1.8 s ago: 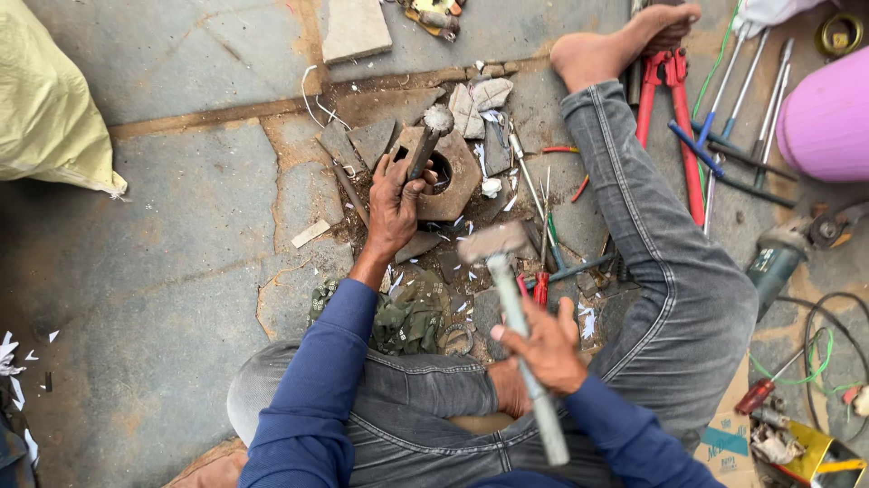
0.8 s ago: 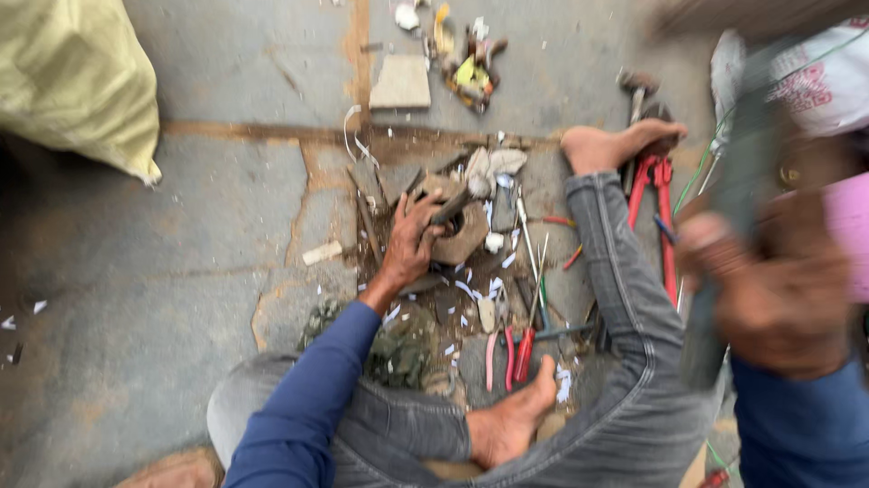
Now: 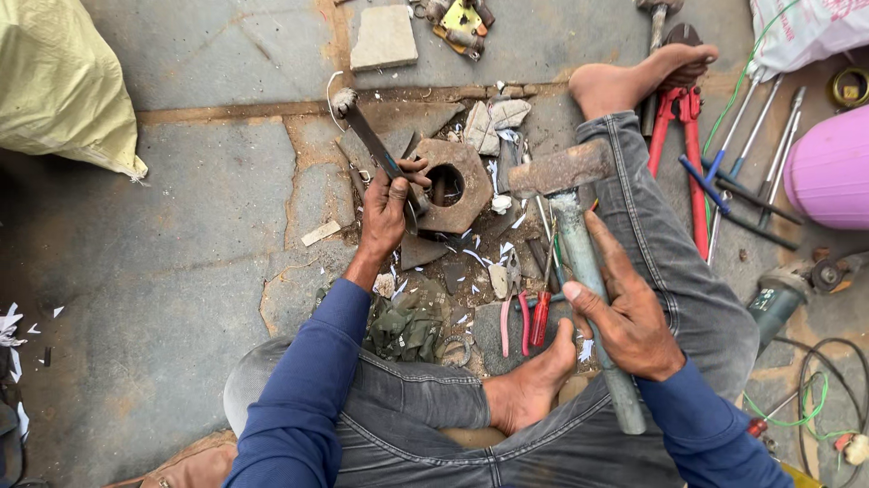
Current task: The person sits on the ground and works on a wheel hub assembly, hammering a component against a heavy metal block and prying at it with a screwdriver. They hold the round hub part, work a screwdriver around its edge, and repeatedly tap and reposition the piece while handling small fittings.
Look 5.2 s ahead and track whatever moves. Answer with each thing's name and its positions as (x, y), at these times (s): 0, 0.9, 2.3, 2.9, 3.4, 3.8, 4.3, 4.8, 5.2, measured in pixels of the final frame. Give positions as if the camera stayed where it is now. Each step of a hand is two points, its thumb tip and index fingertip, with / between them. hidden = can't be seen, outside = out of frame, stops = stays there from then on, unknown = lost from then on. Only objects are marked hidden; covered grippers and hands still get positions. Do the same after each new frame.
sledge hammer with steel pipe handle: (577, 251) (473, 363) (480, 343) stops
steel chisel with mushroomed head: (373, 142) (362, 143) (390, 154) (393, 160) (405, 159) (408, 162) (408, 160) (411, 154) (418, 156)
left hand: (406, 174)/(420, 162) (403, 171)/(412, 158) (416, 186)/(418, 171) stops
right hand: (571, 289)/(588, 215) (433, 328)/(449, 298) (412, 241)/(422, 233) (404, 239)/(416, 227) (401, 236)/(413, 222) (397, 233)/(412, 217) (397, 230)/(410, 210) (389, 227)/(401, 206) (433, 306)/(450, 286)

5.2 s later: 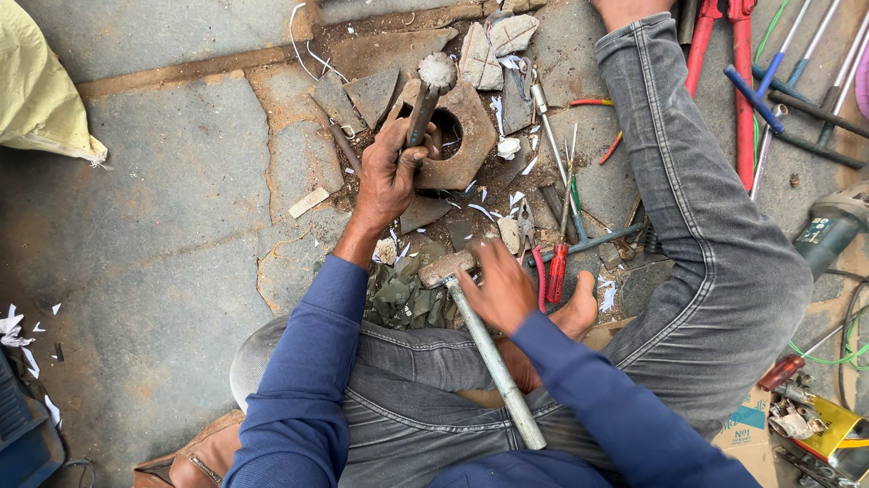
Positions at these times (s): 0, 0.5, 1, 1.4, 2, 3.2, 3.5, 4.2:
sledge hammer with steel pipe handle: (478, 332) (495, 316) (663, 196) (516, 192) (759, 53) outside (595, 189) outside
steel chisel with mushroomed head: (424, 108) (433, 121) (418, 106) (424, 112) (438, 113) (444, 125) (446, 120) (439, 129)
left hand: (430, 145)/(432, 127) (428, 139)/(429, 109) (430, 124)/(430, 117) (435, 126)/(433, 97) (438, 128)/(421, 82) (444, 143)/(441, 137) (435, 143)/(447, 114) (438, 146)/(430, 119)
right hand: (458, 270)/(475, 247) (487, 309)/(490, 306) (570, 201)/(581, 122) (570, 208)/(590, 87) (748, 124)/(800, 7) outside (677, 187)/(671, 166) outside

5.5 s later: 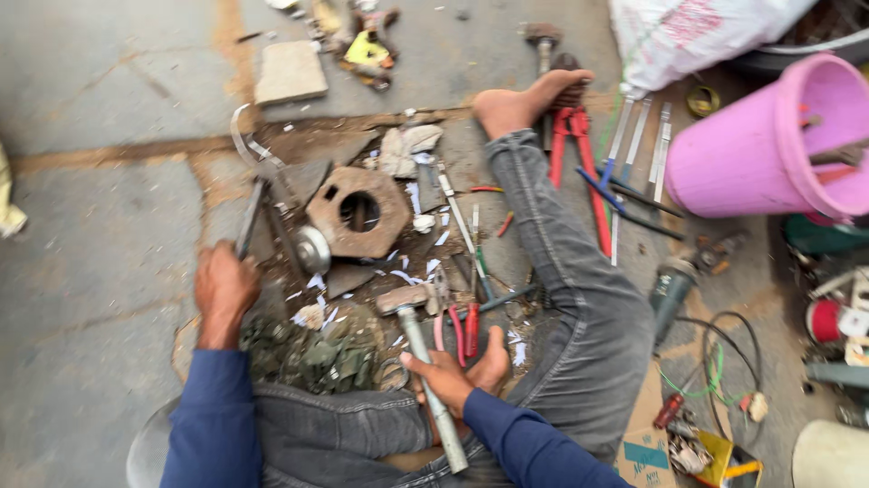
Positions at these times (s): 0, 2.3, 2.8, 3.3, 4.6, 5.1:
round metal hub part: (312, 249) (306, 256) (297, 244) (285, 287) hidden hidden
small broken metal collar: hidden (434, 60) (480, 167) (550, 284) outside outside
left hand: (256, 250)/(235, 242) (327, 286)/(293, 227) (322, 267)/(288, 211) (271, 293)/(271, 236) unknown
right hand: (400, 354)/(409, 367) (417, 43)/(422, 43) (503, 157)/(477, 152) (578, 270)/(534, 233) (761, 478)/outside (792, 479)/(795, 474)

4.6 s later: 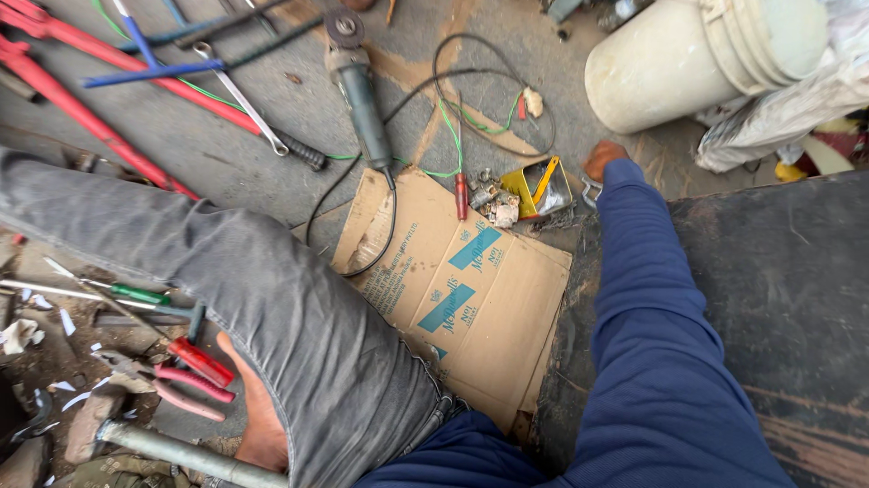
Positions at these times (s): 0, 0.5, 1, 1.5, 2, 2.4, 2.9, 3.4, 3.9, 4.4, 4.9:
silver metal washer ring: hidden hidden hidden hidden hidden outside outside (26, 473) hidden hidden hidden
right hand: (570, 161)/(588, 155) (593, 133)/(595, 124) (273, 212)/(253, 186) (58, 425)/(23, 413) (80, 473)/(41, 457) outside outside outside outside outside outside

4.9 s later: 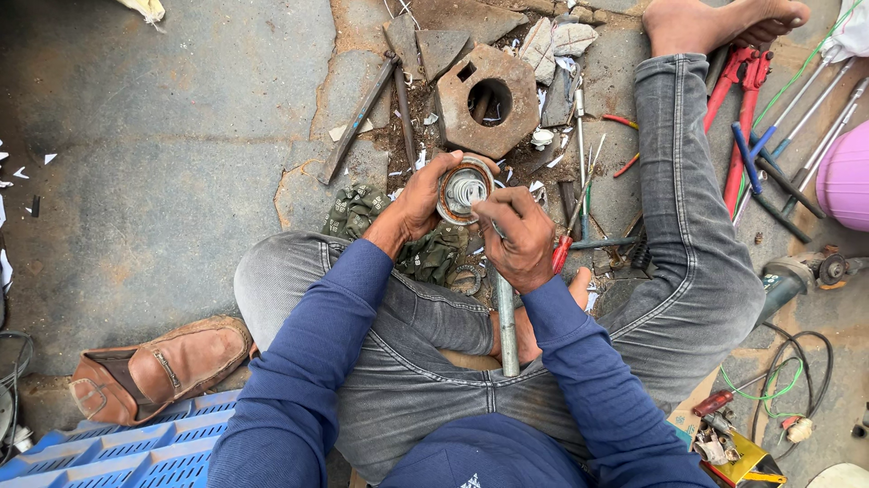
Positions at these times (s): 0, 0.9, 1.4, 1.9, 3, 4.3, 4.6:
round metal hub part: (464, 190) (437, 161) (442, 160) (445, 166) (448, 170) (435, 160) (432, 160)
silver metal washer ring: hidden (543, 128) hidden hidden hidden (540, 209) (563, 208)
left hand: (459, 153)/(495, 169) (420, 119)/(461, 126) (424, 121)/(465, 131) (429, 128)/(470, 138) (434, 133)/(470, 144) (417, 125)/(457, 128) (414, 124)/(456, 127)
right hand: (471, 214)/(479, 197) (517, 131)/(542, 100) (520, 126)/(512, 120) (479, 189)/(487, 164) (455, 190)/(456, 161) (565, 222)/(568, 186) (614, 233)/(604, 190)

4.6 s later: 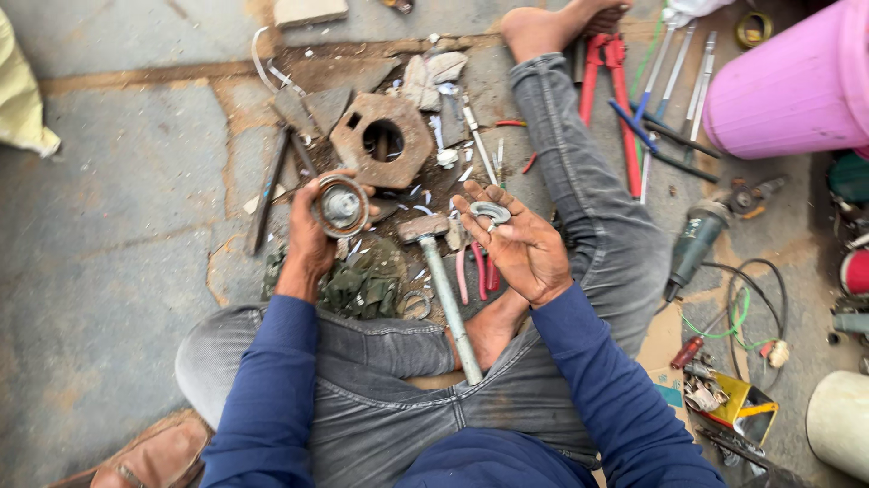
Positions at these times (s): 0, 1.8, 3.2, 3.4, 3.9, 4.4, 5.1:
round metal hub part: (339, 206) (307, 228) (323, 221) (330, 219) (328, 211) (311, 212) (312, 213)
silver metal washer ring: (489, 213) hidden outside outside outside hidden hidden
long red-handled screwdriver: (495, 235) (495, 235) (495, 235) (494, 228) (485, 220) (385, 286) (377, 286)
left hand: (311, 179)/(354, 171) (290, 227)/(293, 197) (327, 214)/(319, 179) (333, 220)/(320, 182) (300, 189)/(326, 172) (290, 194)/(296, 179) (295, 199)/(287, 185)
right hand: (505, 226)/(485, 191) (816, 315)/(840, 310) (546, 278)/(551, 261) (479, 259)/(493, 241) (484, 246)/(481, 232) (428, 346)/(416, 307) (420, 342)/(406, 305)

